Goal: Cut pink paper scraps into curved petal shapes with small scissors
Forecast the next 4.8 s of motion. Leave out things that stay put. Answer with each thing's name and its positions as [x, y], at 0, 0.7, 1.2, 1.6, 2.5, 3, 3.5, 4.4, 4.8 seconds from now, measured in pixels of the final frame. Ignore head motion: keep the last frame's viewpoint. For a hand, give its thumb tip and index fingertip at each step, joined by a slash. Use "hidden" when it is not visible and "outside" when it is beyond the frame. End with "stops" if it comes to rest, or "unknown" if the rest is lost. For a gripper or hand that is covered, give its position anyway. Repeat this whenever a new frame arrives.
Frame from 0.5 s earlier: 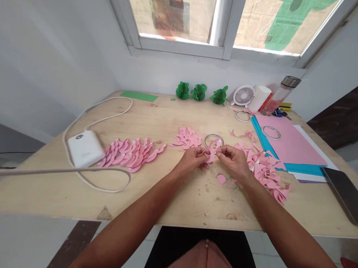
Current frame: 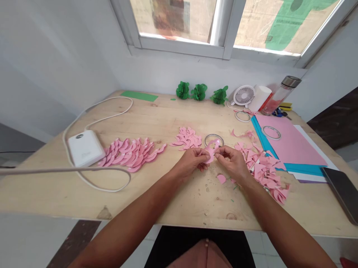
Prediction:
pink paper petal: [211, 154] [210, 154] [208, 157] [208, 158] [207, 160] stops
right hand: [216, 155]/[215, 156] [216, 155]/[214, 156] [215, 156]/[213, 157] [214, 158]/[211, 159] [214, 159]/[211, 159] [215, 158]/[211, 161] [214, 158]/[211, 161] [214, 160]/[211, 163] [215, 160]/[214, 165]

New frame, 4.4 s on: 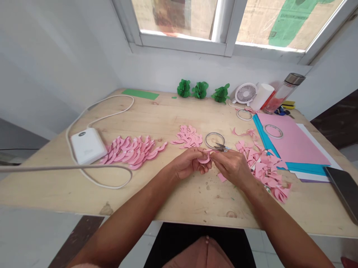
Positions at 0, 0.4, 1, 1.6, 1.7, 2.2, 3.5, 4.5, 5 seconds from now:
pink paper petal: [205, 159] [206, 159] [207, 153] [213, 153] stops
left hand: [209, 159]/[210, 161] [210, 159]/[211, 162] [210, 155]/[208, 157] [214, 156]/[210, 157] [214, 156]/[211, 158] [214, 155]/[210, 158] [214, 153]/[213, 155] [217, 158]/[213, 161] [216, 160]/[211, 164]
right hand: [215, 158]/[212, 161] [215, 158]/[214, 163] [219, 155]/[214, 153] [217, 149]/[217, 156] [217, 149]/[217, 157] [214, 154]/[216, 159] [216, 152]/[220, 159] [216, 152]/[216, 156] [220, 146]/[220, 155]

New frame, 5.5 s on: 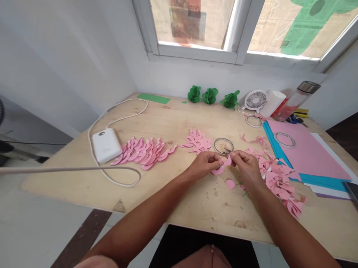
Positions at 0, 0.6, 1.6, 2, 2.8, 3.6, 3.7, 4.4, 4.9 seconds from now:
pink paper petal: [220, 167] [208, 157] hidden hidden [160, 161] stops
small rounded pink paper scrap: [230, 184] [230, 184] [230, 184] [230, 184] [231, 183] [241, 183] stops
left hand: [227, 163]/[222, 166] [215, 150]/[210, 154] [163, 154]/[164, 148] [163, 154]/[166, 152] [228, 184]/[232, 182] [238, 171]/[239, 172] [234, 166]/[236, 168] [203, 152]/[202, 152] [201, 151]/[201, 155]
right hand: [231, 154]/[233, 164] [231, 154]/[227, 157] [232, 153]/[229, 154] [234, 152]/[230, 154] [232, 156]/[229, 158] [252, 145]/[247, 147] [253, 144]/[248, 146] [269, 142]/[267, 138] [259, 145]/[257, 142]

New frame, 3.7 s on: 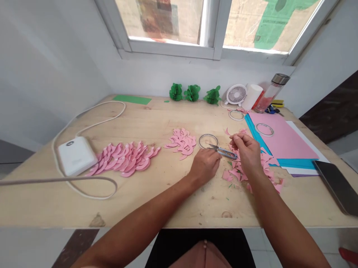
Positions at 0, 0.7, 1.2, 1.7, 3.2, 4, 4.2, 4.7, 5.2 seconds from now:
small scissors: [224, 152] [224, 152] [224, 152] [219, 149] [229, 145] [224, 140] stops
thin roll of white tape: [209, 141] [209, 141] [209, 141] [209, 141] [209, 133] [211, 135] stops
left hand: [219, 160]/[221, 162] [188, 150]/[188, 150] [186, 150]/[187, 154] [201, 151]/[204, 148] [209, 143]/[209, 143] stops
right hand: [233, 137]/[229, 139] [248, 133]/[247, 129] [240, 136]/[238, 134] [219, 151]/[219, 148] [227, 140]/[225, 140] stops

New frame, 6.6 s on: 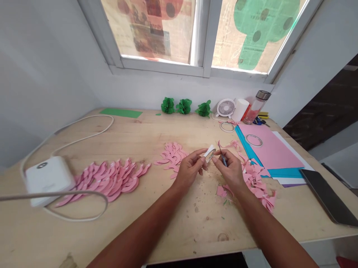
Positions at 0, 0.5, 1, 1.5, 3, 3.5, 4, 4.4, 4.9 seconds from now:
small scissors: [223, 156] [222, 158] [221, 157] [220, 157] [225, 154] [226, 153] [226, 153] [230, 152] [224, 156]
thin roll of white tape: [209, 155] [210, 157] [210, 159] [210, 160] [212, 162] stops
left hand: [207, 159]/[209, 150] [210, 161]/[211, 152] [211, 162]/[210, 156] [212, 164]/[211, 157] [214, 167]/[212, 159] [214, 167]/[212, 159] [216, 169]/[214, 162] [214, 166]/[212, 159] [214, 165]/[211, 158]
right hand: [213, 159]/[214, 155] [213, 160]/[213, 156] [212, 160]/[212, 157] [212, 160]/[212, 159] [215, 157]/[217, 161] [217, 155]/[216, 158] [217, 157]/[218, 160] [220, 156]/[221, 159] [217, 158]/[216, 159]

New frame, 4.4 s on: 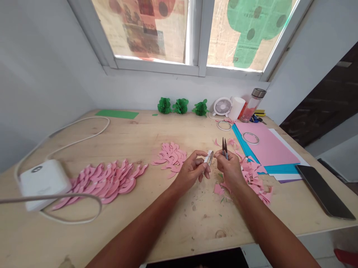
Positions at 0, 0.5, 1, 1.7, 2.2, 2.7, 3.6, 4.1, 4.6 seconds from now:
small scissors: [225, 150] [220, 154] [219, 154] [218, 155] [221, 153] [220, 154] [219, 153] [220, 154] [223, 153]
left hand: [210, 164]/[208, 157] [209, 164]/[207, 156] [210, 165]/[207, 158] [210, 165]/[207, 158] [210, 165]/[207, 158] [209, 164]/[207, 157] [207, 162]/[205, 157] [207, 163]/[205, 158] [204, 160]/[202, 155]

